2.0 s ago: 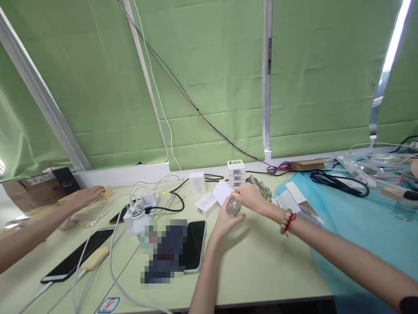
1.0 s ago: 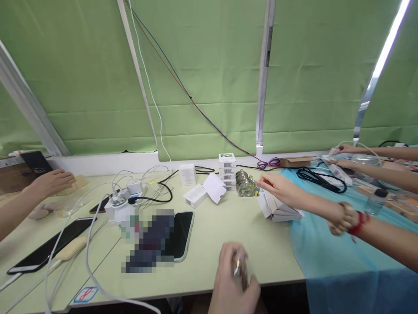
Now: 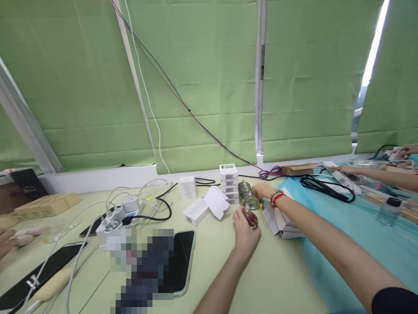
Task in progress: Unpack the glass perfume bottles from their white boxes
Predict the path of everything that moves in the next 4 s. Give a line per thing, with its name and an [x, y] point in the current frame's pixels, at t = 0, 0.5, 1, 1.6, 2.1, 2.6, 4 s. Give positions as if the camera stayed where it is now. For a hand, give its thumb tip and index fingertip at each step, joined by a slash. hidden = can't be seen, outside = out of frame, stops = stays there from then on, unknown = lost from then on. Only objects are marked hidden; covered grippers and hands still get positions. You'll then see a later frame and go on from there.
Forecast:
glass perfume bottle: [250, 217] [252, 214] [252, 207] stops
white perfume box: [197, 211] [197, 211] [197, 211] [192, 214] [205, 204] [207, 205] [227, 155]
white cardboard insert: [216, 201] [216, 201] [216, 201] [217, 200] [284, 188] [308, 203] [306, 216]
left hand: [254, 228]/[246, 210] [255, 222]/[248, 205] [245, 217]/[250, 213] [206, 207]/[207, 201] [208, 206]/[198, 199] [210, 215]/[198, 203] [217, 202]/[199, 192]
right hand: [259, 197]/[256, 197] [260, 189]/[256, 189] [257, 187]/[253, 188] [221, 209]/[227, 211] [307, 174]/[306, 172] [313, 215]/[312, 218] [236, 163]/[230, 155]

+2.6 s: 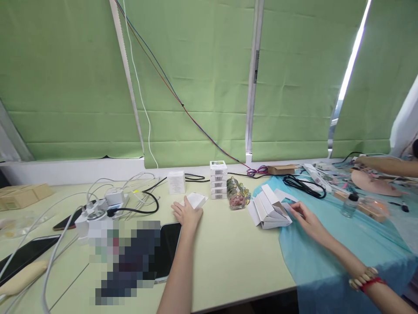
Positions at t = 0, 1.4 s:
white perfume box: [195, 201] [217, 152]
white cardboard insert: [286, 198] [283, 208]
left hand: [198, 210]/[186, 199] [205, 197]/[188, 187]
right hand: [290, 209]/[289, 212] [225, 160]/[220, 152]

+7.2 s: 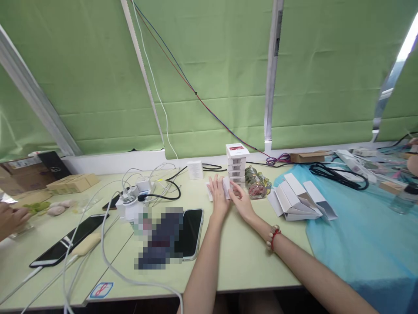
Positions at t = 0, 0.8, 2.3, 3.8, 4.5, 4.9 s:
white perfume box: [219, 188] [227, 187] [231, 190] [215, 192] stops
left hand: [227, 191]/[223, 178] [231, 191]/[219, 179] [231, 193]/[227, 179] [230, 195]/[225, 175] [245, 196]/[244, 190] [248, 195]/[244, 185]
right hand: [229, 191]/[229, 183] [237, 188]/[231, 184] [234, 196]/[229, 191] [240, 184]/[237, 181] [244, 173]/[241, 172] [242, 182]/[240, 180]

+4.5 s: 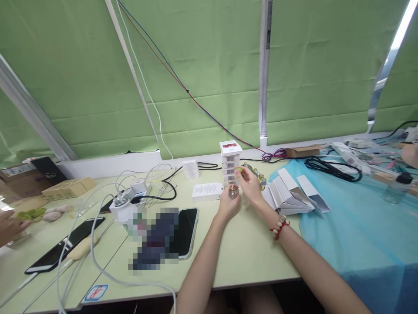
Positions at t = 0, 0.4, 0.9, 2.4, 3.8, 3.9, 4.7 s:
white perfume box: [206, 191] [206, 191] [206, 191] [206, 191] [205, 195] [205, 196] [221, 186]
glass perfume bottle: [234, 190] [235, 189] [235, 190] [244, 193] [250, 193] stops
left hand: [239, 194]/[239, 188] [242, 192]/[238, 183] [241, 196]/[236, 182] [249, 197]/[243, 188] [227, 196]/[219, 187] [229, 197]/[218, 186] [234, 187]/[214, 174]
right hand: [237, 171]/[234, 170] [235, 180]/[233, 179] [235, 178]/[234, 173] unknown

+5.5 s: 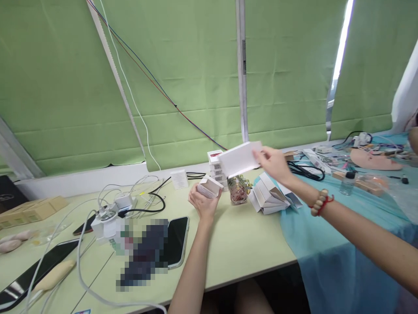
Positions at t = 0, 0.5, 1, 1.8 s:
white perfume box: [209, 188] [215, 190] [225, 194] [212, 149]
white cardboard insert: [240, 160] [273, 179] [263, 190] [263, 190]
left hand: [221, 190]/[198, 184] [227, 192]/[205, 184] [237, 201]/[218, 187] [214, 196]/[208, 189]
right hand: [254, 154]/[253, 159] [278, 180]/[273, 180] [230, 195]/[227, 173] [218, 155]/[209, 148]

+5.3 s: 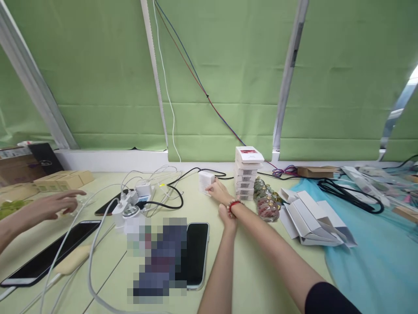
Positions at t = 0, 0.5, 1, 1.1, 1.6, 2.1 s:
white perfume box: [206, 181] [214, 186] [224, 193] [223, 192] stops

